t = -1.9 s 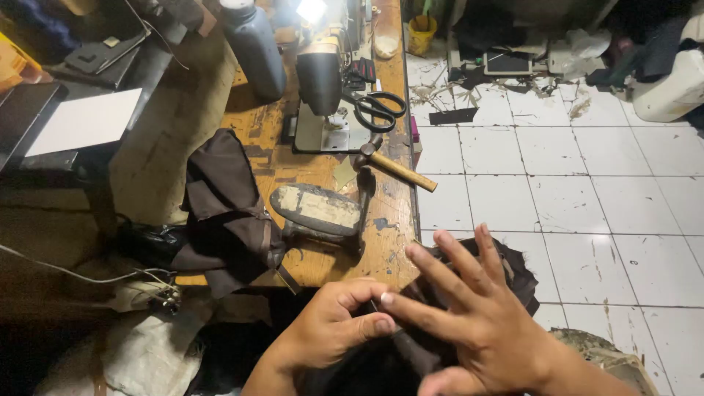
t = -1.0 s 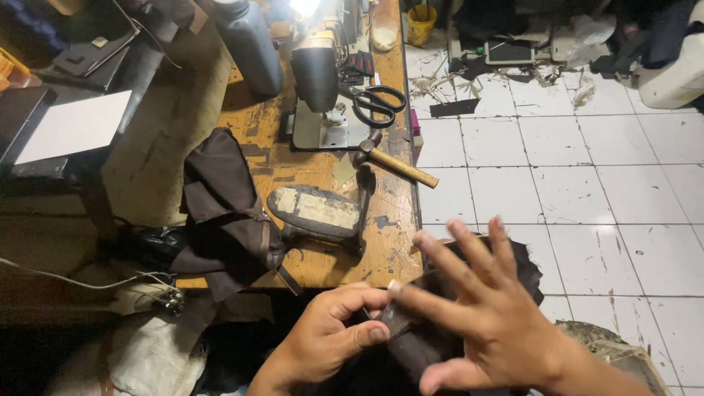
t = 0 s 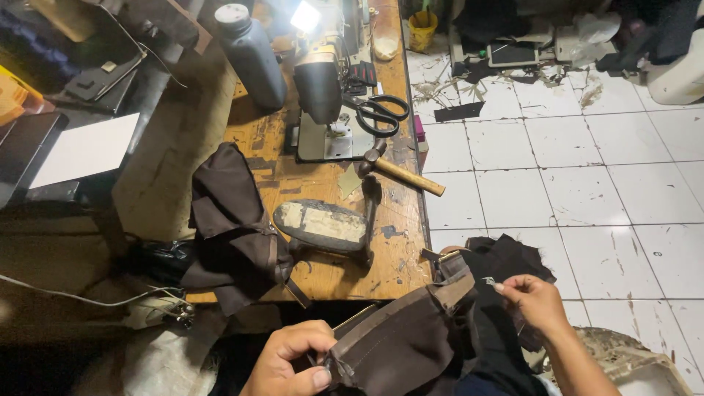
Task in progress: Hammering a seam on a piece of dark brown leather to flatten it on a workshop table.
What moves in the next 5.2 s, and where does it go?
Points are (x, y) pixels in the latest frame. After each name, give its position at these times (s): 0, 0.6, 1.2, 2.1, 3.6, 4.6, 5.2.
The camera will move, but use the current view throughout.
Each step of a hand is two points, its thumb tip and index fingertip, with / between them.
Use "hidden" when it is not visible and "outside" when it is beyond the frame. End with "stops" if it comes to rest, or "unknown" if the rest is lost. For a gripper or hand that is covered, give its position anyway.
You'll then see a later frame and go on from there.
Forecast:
ball-peen hammer with wooden handle: (400, 174) (400, 174) (400, 174) (400, 174) (393, 168) (428, 157) (365, 149)
dark brown leather piece with zipper seam: (398, 335) (407, 340) (429, 375) (414, 346) (373, 228) (380, 242) (373, 247)
left hand: (328, 374)/(342, 357) outside/(326, 395) outside (349, 395)/(377, 368) (315, 243)/(309, 230) (318, 245)/(313, 232) (325, 243)/(312, 227)
right hand: (498, 288)/(504, 290) (455, 307)/(435, 275) outside (465, 339)/(468, 339) (399, 171)/(408, 157) (410, 200)/(397, 168) (361, 190)/(369, 173)

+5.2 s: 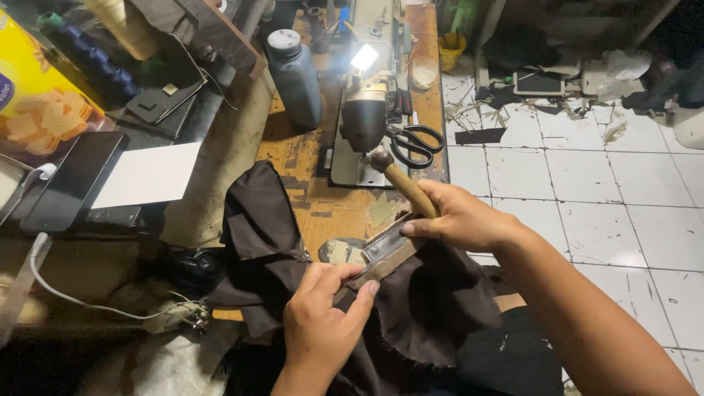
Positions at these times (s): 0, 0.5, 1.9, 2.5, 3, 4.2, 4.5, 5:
ball-peen hammer with wooden handle: (409, 188) (373, 167) (414, 253) (411, 257) (409, 264) (407, 265) (405, 272) (405, 271)
dark brown leather piece with zipper seam: (416, 291) (421, 281) (403, 257) (401, 262) (403, 263) (402, 264) (404, 256) (405, 256)
left hand: (371, 285)/(360, 269) (379, 278)/(365, 256) (368, 274)/(366, 261) (371, 271)/(364, 260) (372, 274)/(366, 260) (370, 277)/(362, 267) (373, 275)/(362, 266) (370, 284)/(359, 269)
right hand: (404, 230)/(413, 213) (400, 200)/(408, 176) (435, 287)/(427, 241) (428, 288)/(424, 248) (430, 290)/(420, 254) (429, 291)/(418, 256) (432, 297)/(418, 264) (429, 299)/(418, 262)

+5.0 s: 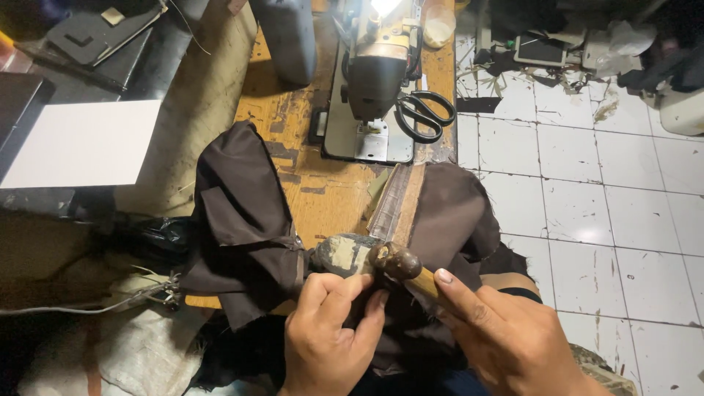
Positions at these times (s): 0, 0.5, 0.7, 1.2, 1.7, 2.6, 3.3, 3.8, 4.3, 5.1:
ball-peen hammer with wooden handle: (427, 283) (452, 319) (461, 306) (449, 301) (441, 316) (434, 306) (448, 292) (429, 283) (428, 290) (419, 292)
dark brown leather piece with zipper seam: (426, 262) (420, 269) (418, 258) (420, 259) (420, 270) (425, 273) (414, 288) (417, 263) (420, 258) (416, 263)
right hand: (449, 313)/(445, 275) (467, 337)/(473, 309) (479, 327)/(485, 299) (467, 334)/(466, 294) (463, 338)/(461, 305) (458, 334)/(452, 301) (468, 332)/(466, 285) (454, 312)/(447, 277) (457, 314)/(447, 280) (450, 317)/(438, 286)

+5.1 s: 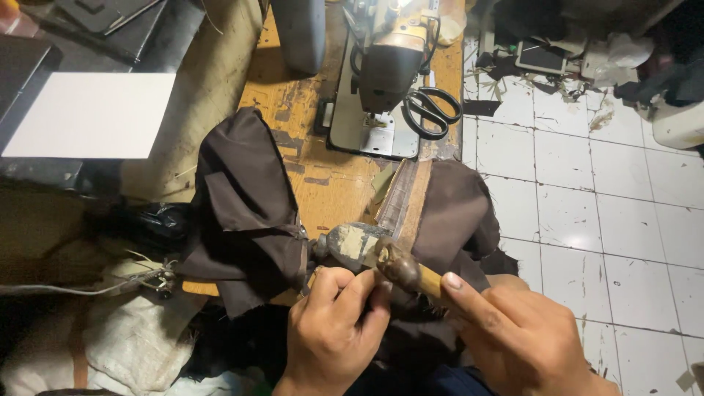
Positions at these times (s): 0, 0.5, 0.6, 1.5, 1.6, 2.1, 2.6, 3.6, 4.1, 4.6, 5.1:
ball-peen hammer with wooden handle: (431, 284) (428, 295) (430, 292) (494, 233) (485, 224) (451, 168) (463, 158) (506, 152) (470, 169) (460, 171) (446, 164)
dark brown leather piece with zipper seam: (429, 255) (429, 262) (428, 264) (429, 275) (429, 277) (434, 286) (424, 292) (435, 301) (408, 305) (412, 310) (416, 303)
left hand: (381, 284)/(375, 271) (378, 290)/(373, 276) (382, 286)/(374, 276) (386, 300)/(376, 274) (386, 311)/(376, 276) (407, 281)/(395, 252) (385, 314)/(367, 291) (360, 367)/(367, 363) (324, 352)/(337, 310) (396, 274)/(385, 256) (398, 275)/(397, 247)
right hand: (461, 310)/(452, 279) (457, 312)/(448, 289) (459, 314)/(450, 286) (465, 272)/(487, 261) (451, 266)/(469, 256) (414, 210)/(434, 200) (422, 207)/(442, 194) (449, 187)/(471, 182) (425, 203)/(442, 194) (418, 209)/(437, 195) (412, 206)/(431, 194)

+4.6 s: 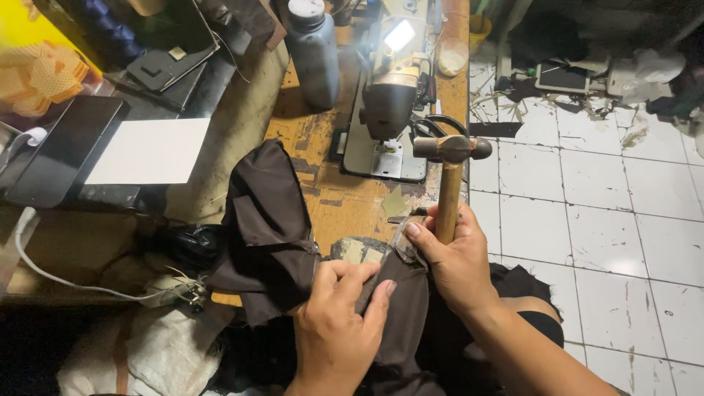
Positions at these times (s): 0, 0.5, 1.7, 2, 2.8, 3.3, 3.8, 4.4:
ball-peen hammer with wooden handle: (449, 191) (435, 185) (431, 268) (430, 276) (431, 280) (433, 289) (440, 274) (433, 271)
right hand: (412, 227)/(430, 214) (406, 224)/(423, 213) (450, 295)/(451, 261) (449, 300)/(450, 268) (444, 310)/(448, 271) (446, 317)/(449, 277) (451, 310)/(457, 267) (450, 307)/(451, 266)

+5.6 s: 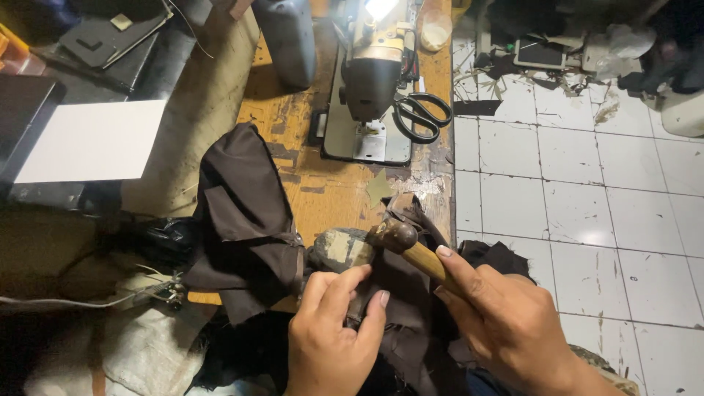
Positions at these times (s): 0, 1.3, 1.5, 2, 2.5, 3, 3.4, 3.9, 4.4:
left hand: (380, 293)/(367, 269) (385, 272)/(376, 255) (378, 288)/(371, 267) (378, 287)/(373, 269) (378, 287)/(371, 270) (384, 272)/(375, 257) (380, 284)/(370, 263) (380, 281)/(371, 262) (379, 288)/(368, 270)

